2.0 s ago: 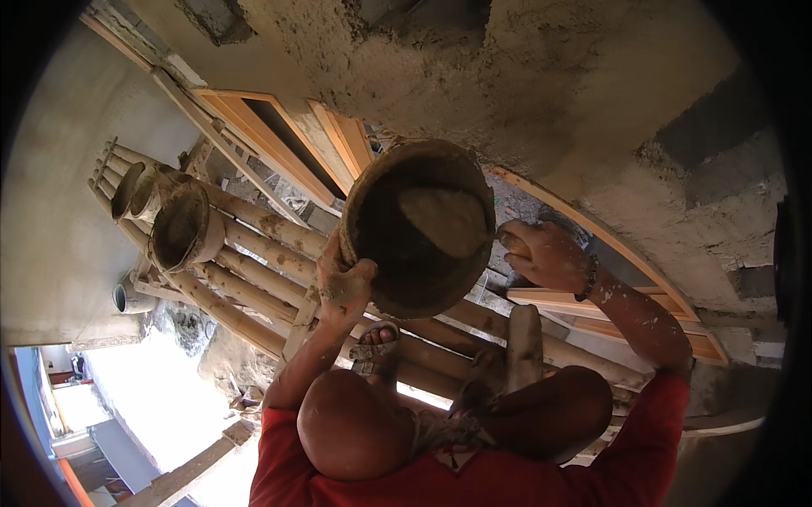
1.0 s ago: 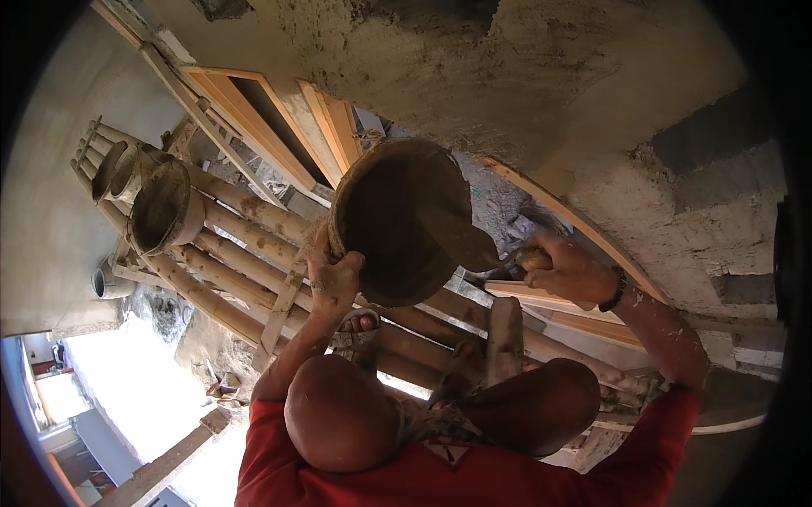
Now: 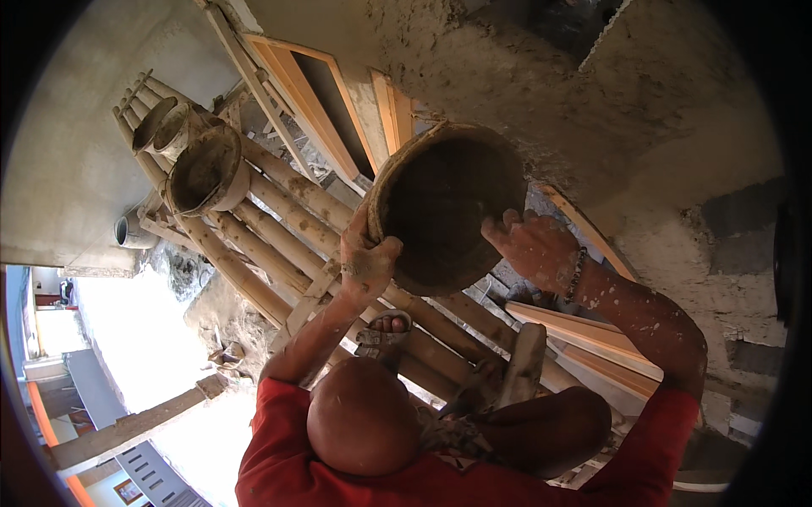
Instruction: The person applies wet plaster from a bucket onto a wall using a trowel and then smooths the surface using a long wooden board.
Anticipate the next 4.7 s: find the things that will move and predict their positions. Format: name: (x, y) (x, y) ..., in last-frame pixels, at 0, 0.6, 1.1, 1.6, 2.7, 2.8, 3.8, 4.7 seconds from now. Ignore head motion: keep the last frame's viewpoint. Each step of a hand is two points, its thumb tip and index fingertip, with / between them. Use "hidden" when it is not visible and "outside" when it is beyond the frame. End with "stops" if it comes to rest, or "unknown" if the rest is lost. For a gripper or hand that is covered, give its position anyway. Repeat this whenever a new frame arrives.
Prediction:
plaster-coated bucket with wire handle: (444, 209) (453, 219) (446, 228) (448, 201) (426, 200) (426, 203) (431, 209) (431, 201)
trowel with wooden handle: (483, 218) (468, 229) (475, 253) (491, 198) (542, 296) (545, 302) (463, 233) (469, 223)
left hand: (393, 244)/(388, 188) (405, 251)/(405, 204) (404, 261)/(396, 216) (414, 253)/(402, 190) (379, 242)/(371, 209) (379, 243)/(371, 210) (387, 256)/(376, 211) (384, 242)/(374, 189)
right hand: (508, 242)/(492, 218) (493, 261)/(481, 241) (503, 274)/(500, 262) (515, 228)/(503, 208) (622, 332)/(626, 283) (626, 330)/(627, 282) (494, 275)/(486, 248) (498, 247)/(482, 228)

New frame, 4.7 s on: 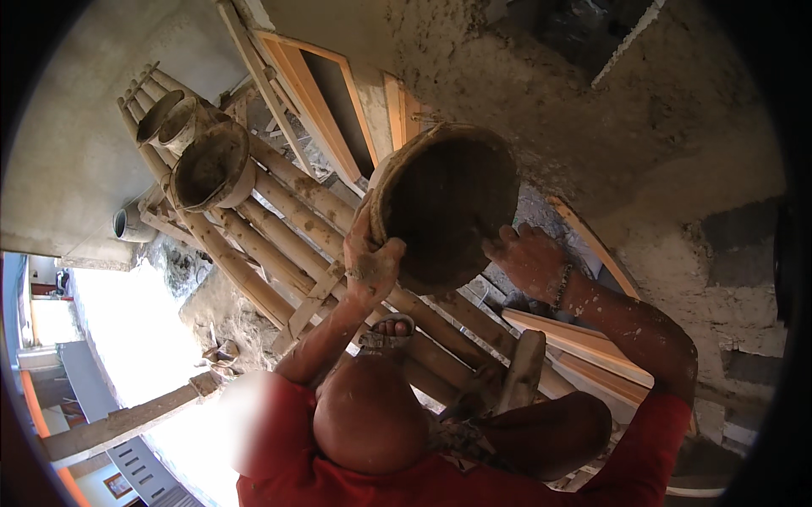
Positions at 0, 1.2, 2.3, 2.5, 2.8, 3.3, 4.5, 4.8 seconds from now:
plaster-coated bucket with wire handle: (443, 208) (443, 202) (401, 203) (373, 213) (385, 221) (405, 225) (286, 221) (280, 224)
trowel with wooden handle: (477, 231) (500, 182) (442, 218) (447, 225) (485, 185) (491, 230) (297, 223) (297, 223)
left hand: (395, 247)/(387, 194) (413, 246)/(401, 193) (361, 243)/(350, 208) (344, 248)/(335, 218) (344, 256)/(337, 228) (364, 259)/(354, 234) (276, 259)/(276, 264) (267, 265)/(229, 277)
right hand: (505, 255)/(490, 235) (522, 224)/(516, 196) (502, 270)/(496, 227) (538, 283)/(536, 224) (584, 238)/(575, 206) (551, 261)/(548, 227) (496, 287)/(484, 260) (500, 290)/(489, 268)

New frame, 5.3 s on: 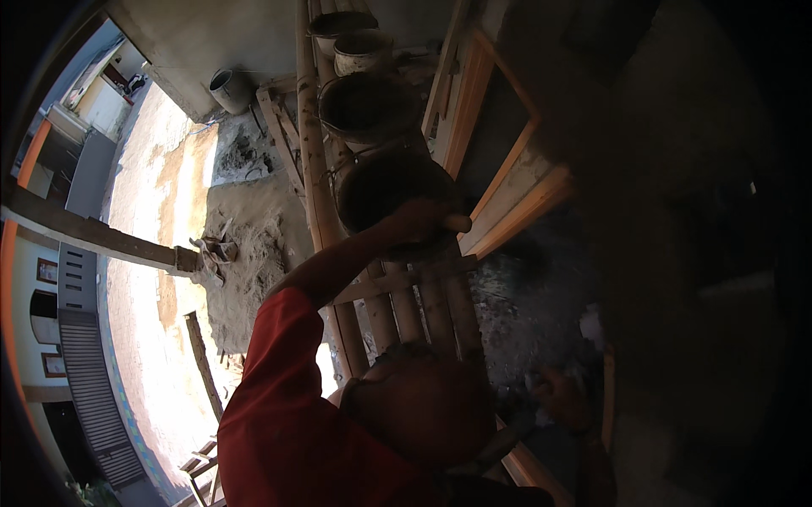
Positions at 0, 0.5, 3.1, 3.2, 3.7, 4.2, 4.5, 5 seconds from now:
trowel with wooden handle: (444, 221) (354, 56) (362, 98) stops
long wooden board: hidden hidden outside outside (574, 408) (575, 367) (580, 363) (592, 353)
left hand: (441, 227)/(452, 211) (373, 51)/(360, 43) (525, 416)/(524, 432) (535, 410)/(536, 430) (531, 290)/(535, 298) (546, 260)/(545, 264) (551, 245)/(552, 249) (561, 221)/(564, 222)
right hand: (537, 391)/(537, 371) (551, 394)/(554, 371) unknown

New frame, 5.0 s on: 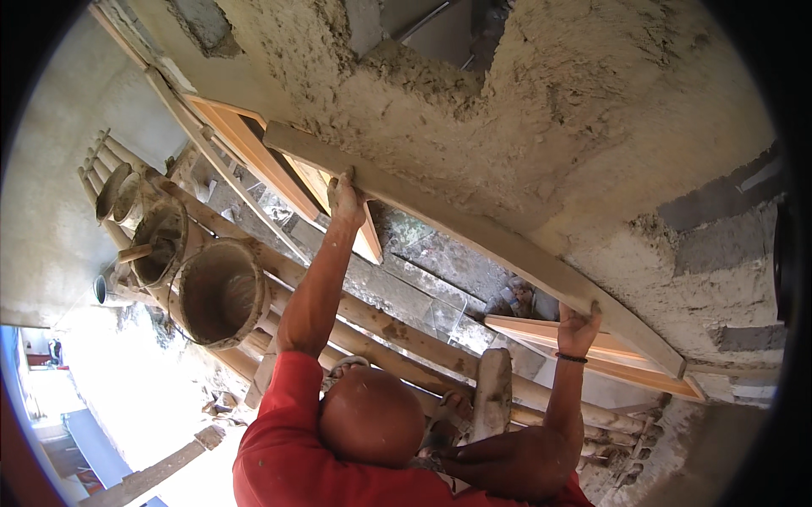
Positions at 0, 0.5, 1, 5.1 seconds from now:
long wooden board: (482, 236) (488, 229) (508, 227) (280, 39)
left hand: (346, 168)/(353, 165) (348, 157)/(356, 154) (354, 151)/(363, 148) (220, 307)/(239, 303)
right hand: (596, 304)/(590, 292) (611, 305)/(604, 291) (636, 312)/(631, 298) unknown

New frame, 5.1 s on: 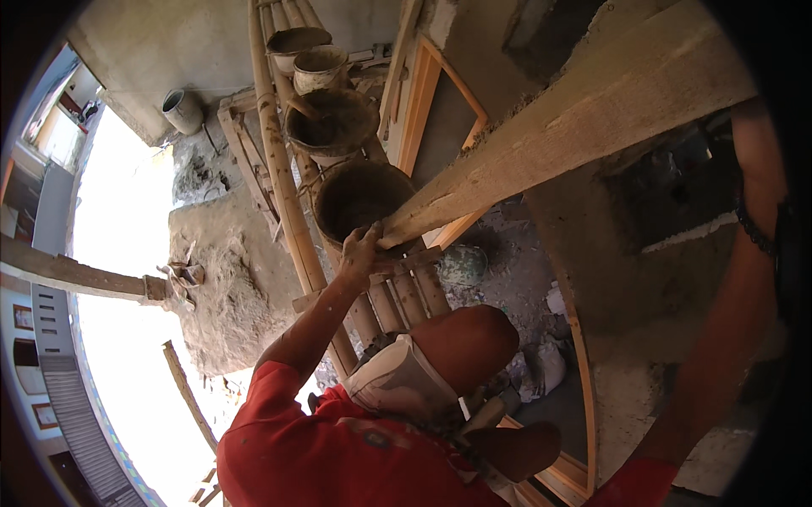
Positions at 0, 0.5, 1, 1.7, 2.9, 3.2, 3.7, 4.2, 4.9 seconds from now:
long wooden board: (584, 120) (574, 195) (565, 273) (556, 346) (588, 314) (602, 295) (607, 307) (606, 308) (608, 354)
left hand: (380, 220)/(381, 228) (410, 224)/(441, 226) (410, 222)/(435, 216) (509, 248)/(516, 248) (563, 216)/(559, 205) (578, 181)/(569, 179) (593, 208)/(579, 204) (589, 205)/(572, 198) (575, 186)/(575, 186)

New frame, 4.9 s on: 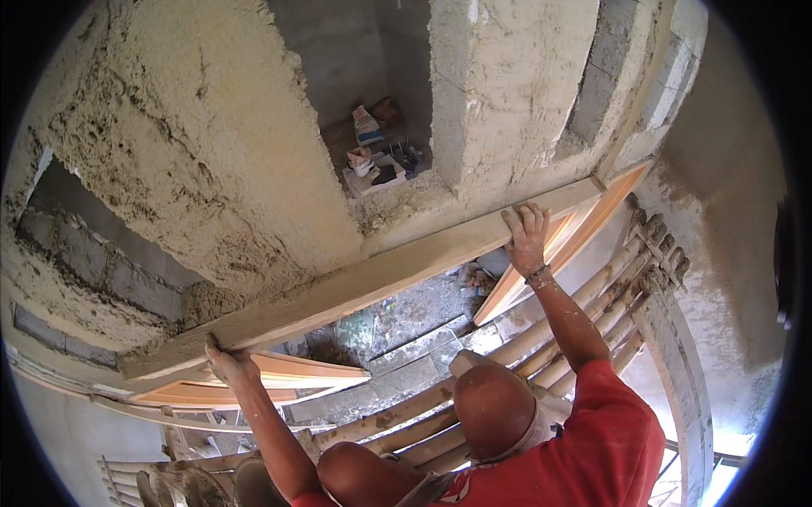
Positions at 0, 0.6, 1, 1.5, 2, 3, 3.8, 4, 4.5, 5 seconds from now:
long wooden board: (374, 279) (362, 282) (320, 288) (329, 293) (316, 288) (338, 274) (325, 265) (287, 256) (321, 256) (256, 216)
left hand: (204, 339)/(209, 326) (204, 339)/(210, 325) (217, 325)/(220, 334) (237, 330)/(236, 336) (204, 334)/(208, 332) (239, 320)/(236, 322) (219, 314)/(222, 315) (178, 312)/(186, 309) (206, 309)/(209, 310) (122, 290)/(135, 276)
right hand: (513, 237)/(505, 209) (518, 233)/(510, 204) (520, 216)/(512, 191) (523, 219)/(515, 198) (514, 220)/(506, 196) (549, 201)/(539, 177) (551, 177)/(546, 153) (543, 157)/(537, 134) (559, 160)/(551, 138) (555, 119)/(541, 82)

